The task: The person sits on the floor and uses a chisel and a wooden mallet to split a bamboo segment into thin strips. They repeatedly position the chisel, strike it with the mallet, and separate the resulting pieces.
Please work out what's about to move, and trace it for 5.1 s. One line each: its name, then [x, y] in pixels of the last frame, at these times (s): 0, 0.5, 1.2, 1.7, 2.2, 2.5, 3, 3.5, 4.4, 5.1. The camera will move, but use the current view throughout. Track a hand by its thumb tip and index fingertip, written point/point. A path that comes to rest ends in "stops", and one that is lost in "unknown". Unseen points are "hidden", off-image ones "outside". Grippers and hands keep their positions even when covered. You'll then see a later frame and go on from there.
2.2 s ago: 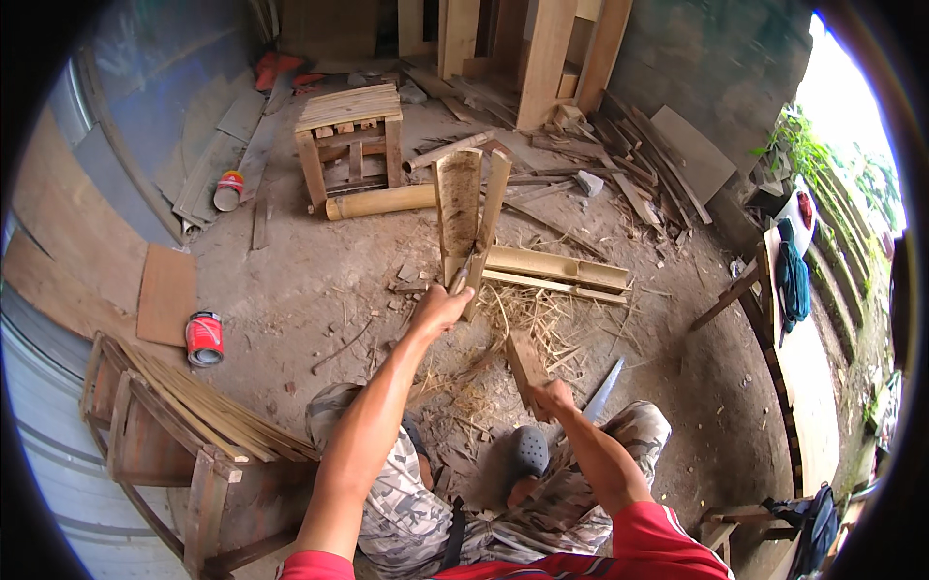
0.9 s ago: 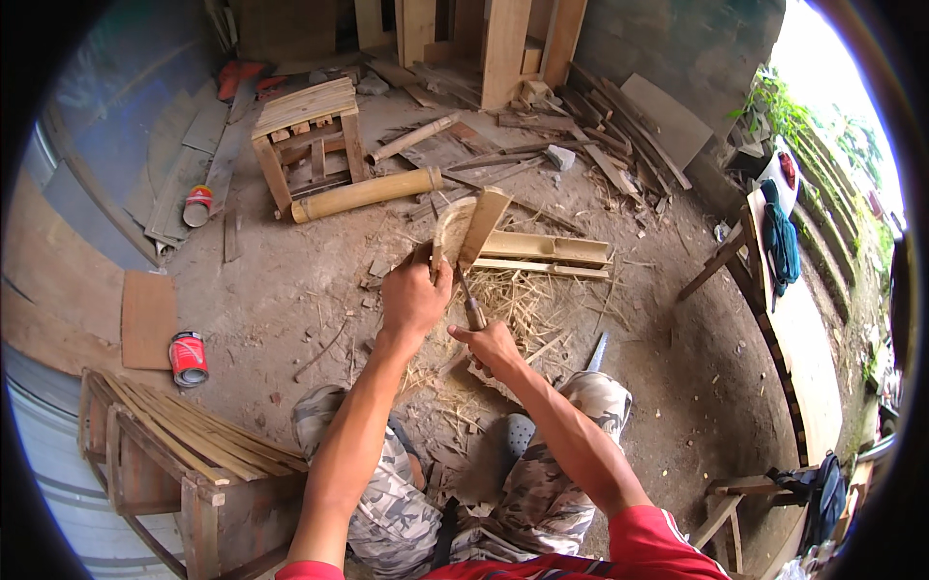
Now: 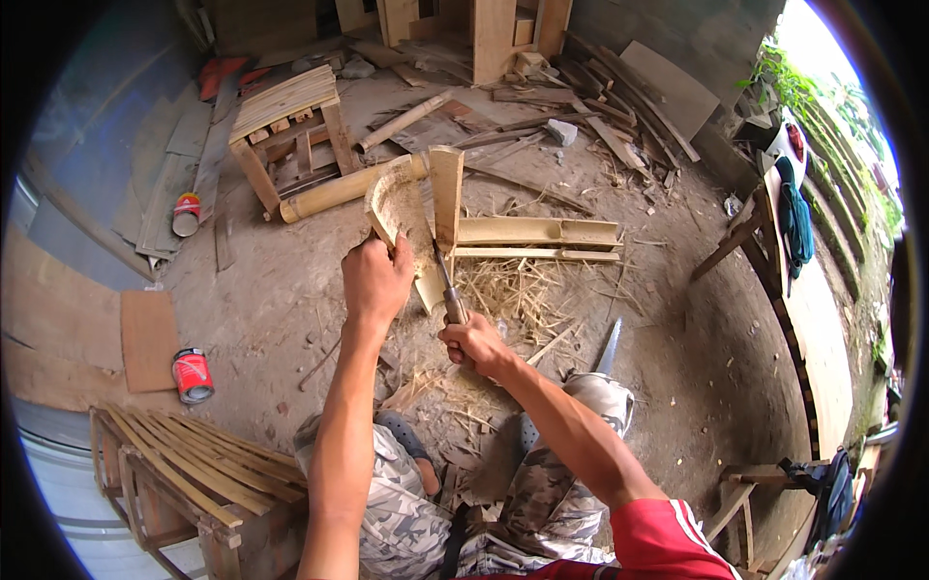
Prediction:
wide curved bamboo segment: [408, 229] [405, 223] [382, 222] [371, 221] [358, 216] [368, 219] [358, 221] [345, 229] [376, 233] [457, 276]
narrow bamboo strip: [447, 206] [439, 196] [405, 188] [412, 196] [525, 193] [563, 289] [563, 289] [566, 272] [565, 291] [578, 310]
long machete with wooden handle: [441, 267] [442, 268] [430, 256] [422, 265] [422, 276] [428, 281] [548, 340] [557, 307] [587, 307] [545, 188]
left hand: [404, 236]/[394, 262] [405, 223]/[396, 244] [375, 213]/[364, 233] [374, 218]/[354, 246] [343, 214]/[335, 231] [357, 210]/[349, 227] [351, 214]/[347, 235] [335, 220]/[331, 233] [376, 228]/[369, 247] [454, 288]/[446, 265]
right hand: [443, 333]/[454, 333] [444, 325]/[450, 328] [431, 297]/[440, 311] [414, 316]/[425, 328] [410, 328]/[423, 340] [428, 341]/[443, 348] [537, 358]/[542, 367] [567, 339]/[570, 340] [599, 335]/[611, 334] [521, 300]/[535, 294]

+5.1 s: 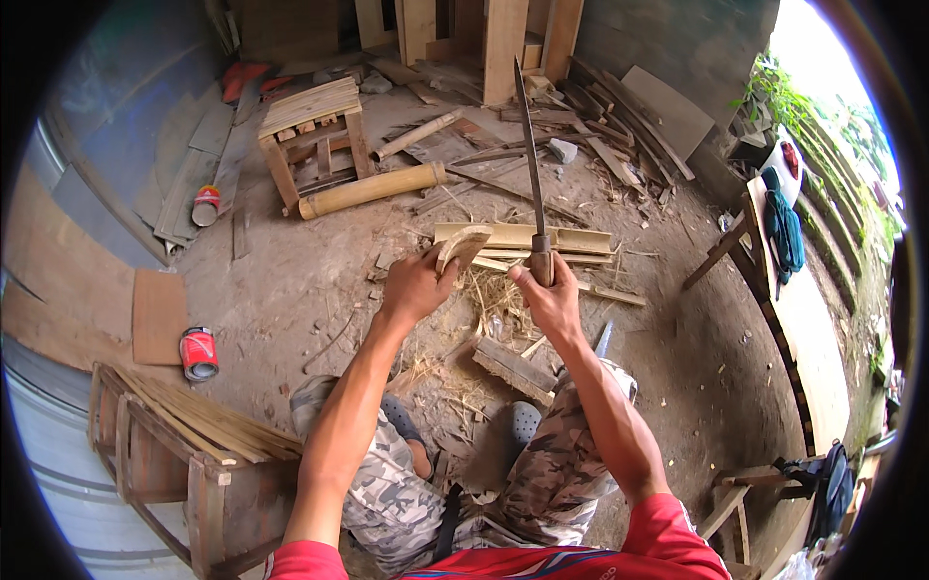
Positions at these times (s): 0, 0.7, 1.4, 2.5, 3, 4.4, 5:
wide curved bamboo segment: [459, 254] [475, 283] [473, 303] [472, 314] [468, 312] [472, 322] hidden
long machete with wooden handle: [533, 177] [541, 178] [489, 277] [462, 290] [464, 291] [489, 326] [451, 280]
left hand: [455, 263]/[449, 245] [444, 280]/[443, 267] [468, 306]/[455, 298] [474, 336]/[455, 333] [467, 333]/[455, 327] [575, 276]/[639, 217] [551, 221]/[606, 159]
right hand: [511, 267]/[525, 268] [491, 286]/[516, 273] [484, 387]/[504, 374] [478, 407]/[501, 400] [478, 410]/[493, 411] [479, 399]/[492, 404] [482, 373]/[501, 387]

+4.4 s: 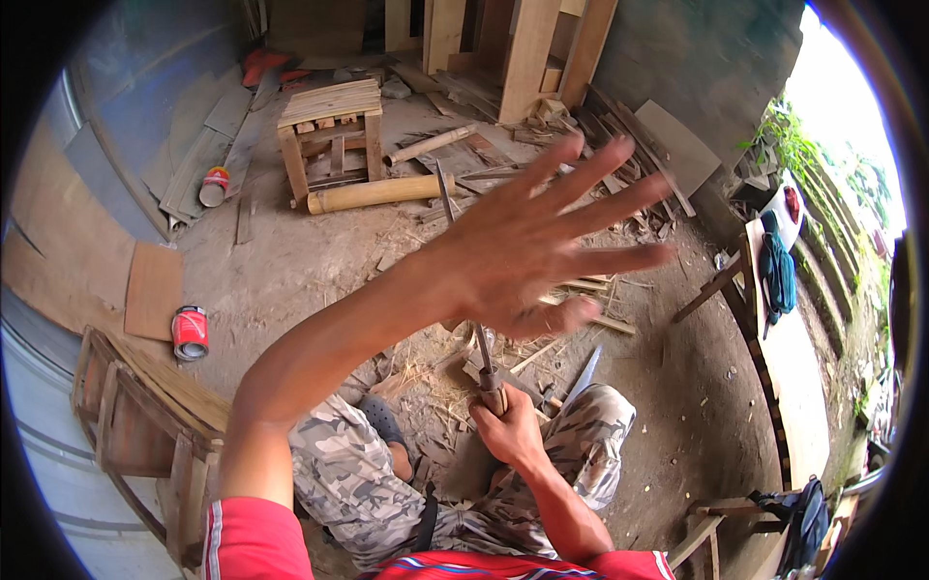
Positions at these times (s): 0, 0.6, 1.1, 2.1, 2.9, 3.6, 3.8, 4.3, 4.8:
wide curved bamboo segment: [464, 331] hidden hidden [436, 251] [401, 242] [403, 236] [399, 240] [406, 248] [424, 272]
long machete with wooden handle: [480, 336] [448, 289] [465, 288] [425, 220] [356, 201] [375, 178] [376, 179] [419, 215] [440, 245]
left hand: [569, 293]/[633, 244] [552, 241]/[607, 189] [532, 234]/[592, 191] [413, 285]/[414, 272] [346, 274]/[377, 286] [356, 235]/[385, 265] [366, 238]/[391, 270] [449, 290]/[442, 307] [461, 345]/[446, 352]
right hand: [465, 405]/[477, 411] [470, 380]/[487, 395] [474, 369]/[485, 378] [445, 288]/[441, 289] [520, 425]/[538, 411] [510, 415]/[528, 409] [504, 415]/[526, 402] [499, 411]/[519, 419] [495, 417]/[513, 422]

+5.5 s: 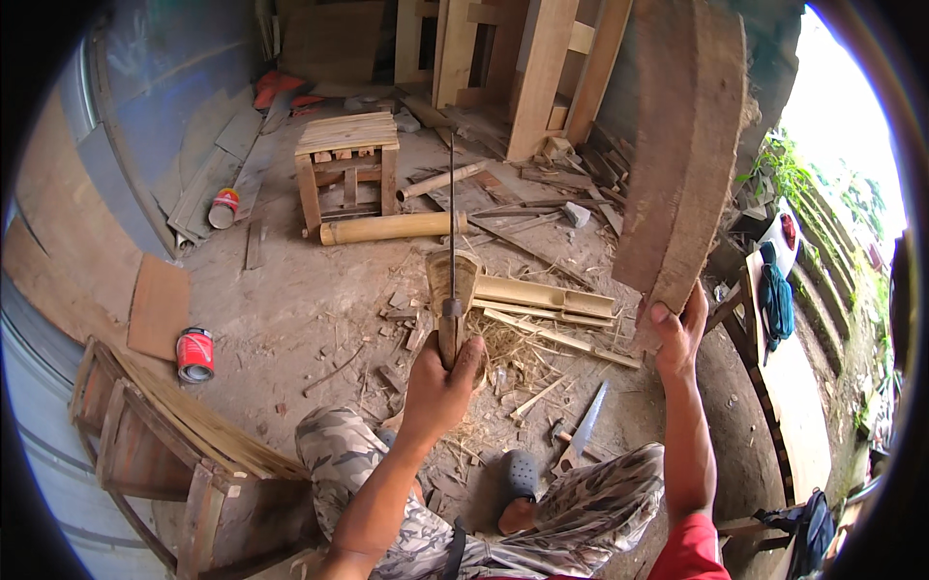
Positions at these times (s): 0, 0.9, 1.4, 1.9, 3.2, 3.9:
wide curved bamboo segment: [453, 287] [463, 303] [475, 306] [483, 308] [466, 280] [455, 275]
long machete with wooden handle: [453, 261] [485, 299] [503, 301] [518, 280] [468, 256] [459, 260]
wooden block mallet: [682, 167] [548, 257] [562, 254] [801, 190] [734, 133] [681, 149]
left hand: [478, 341]/[467, 355] [507, 356]/[484, 372] [510, 367]/[487, 380] [508, 368]/[485, 385] [442, 318]/[417, 321] [421, 308]/[404, 307]
right hand: [647, 307]/[651, 266] [613, 354]/[627, 332] [623, 365]/[633, 336] [725, 322]/[712, 279] [722, 241]/[708, 220] [688, 257]/[678, 247]

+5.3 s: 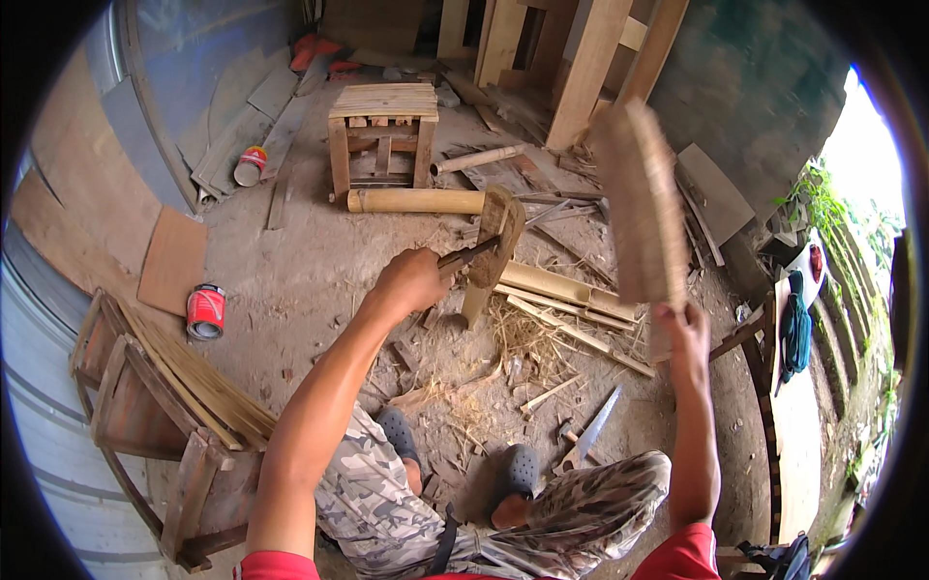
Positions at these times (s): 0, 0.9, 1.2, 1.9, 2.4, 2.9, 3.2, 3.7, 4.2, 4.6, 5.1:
wide curved bamboo segment: [493, 249] [504, 254] [509, 256] [536, 265] [518, 255] [515, 255] [527, 259] [526, 258] [534, 262] [527, 259] [516, 259]
long machete with wooden handle: [489, 246] [501, 252] [497, 264] [522, 266] [510, 259] [500, 262] [506, 269] [505, 271] [504, 278] [499, 282] [486, 286]
wooden block mallet: [643, 217] [719, 155] [571, 272] [706, 249] [737, 198] [583, 276] [759, 189] [593, 288] [769, 297] [597, 277] [594, 266]
left hand: [447, 283]/[427, 278] [459, 284]/[438, 280] [447, 289]/[444, 287] [475, 289]/[469, 285] [455, 281]/[449, 276] [455, 286]/[450, 281] [462, 293]/[457, 291] [466, 292]/[462, 288] [469, 300]/[466, 296] [457, 304]/[456, 301] [449, 313]/[448, 310]
right hand: [660, 305]/[661, 299] [708, 261]/[698, 249] [587, 336]/[597, 332] [643, 321]/[646, 313] [718, 307]/[714, 294] [603, 335]/[606, 336] [730, 291]/[721, 280] [608, 350]/[612, 351] [683, 344]/[678, 318] [614, 336]/[616, 344] [589, 343]/[597, 343]

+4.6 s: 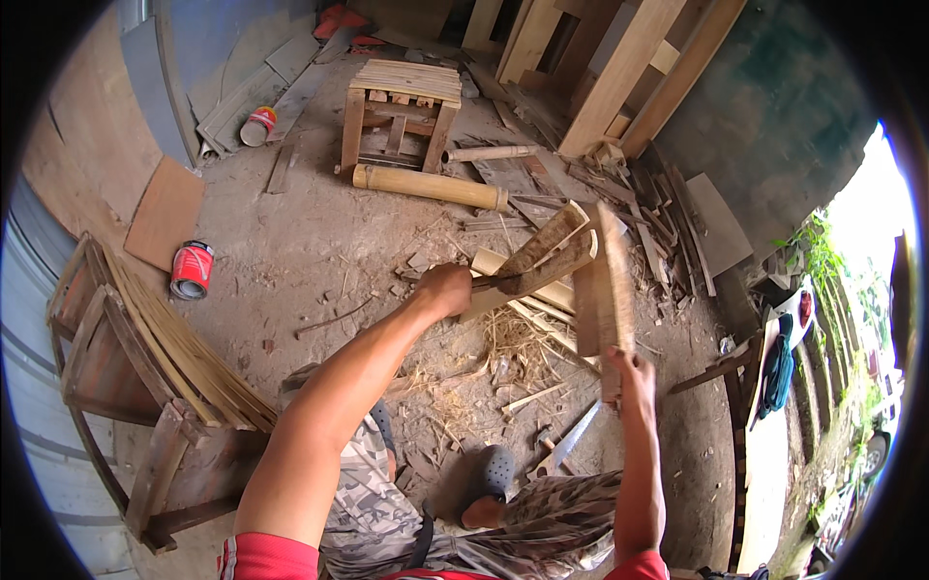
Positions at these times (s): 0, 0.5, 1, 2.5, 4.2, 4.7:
wide curved bamboo segment: [533, 261] [522, 259] [524, 278] [532, 252] [508, 277] [499, 256]
long machete with wooden handle: [501, 280] [488, 282] [495, 292] [490, 294] [481, 343] [472, 332]
wooden block mallet: [604, 290] [601, 278] [693, 232] [530, 402] [542, 405] [542, 405]
left hand: [455, 297]/[455, 293] [446, 305]/[445, 301] [439, 321]/[437, 316] [498, 322]/[485, 329] [524, 262]/[501, 262] [503, 225]/[473, 243]
right hand: [612, 351]/[611, 358] [585, 354]/[591, 354] [672, 329]/[658, 322] [523, 422]/[531, 437] [467, 365]/[484, 375] [455, 367]/[459, 373]

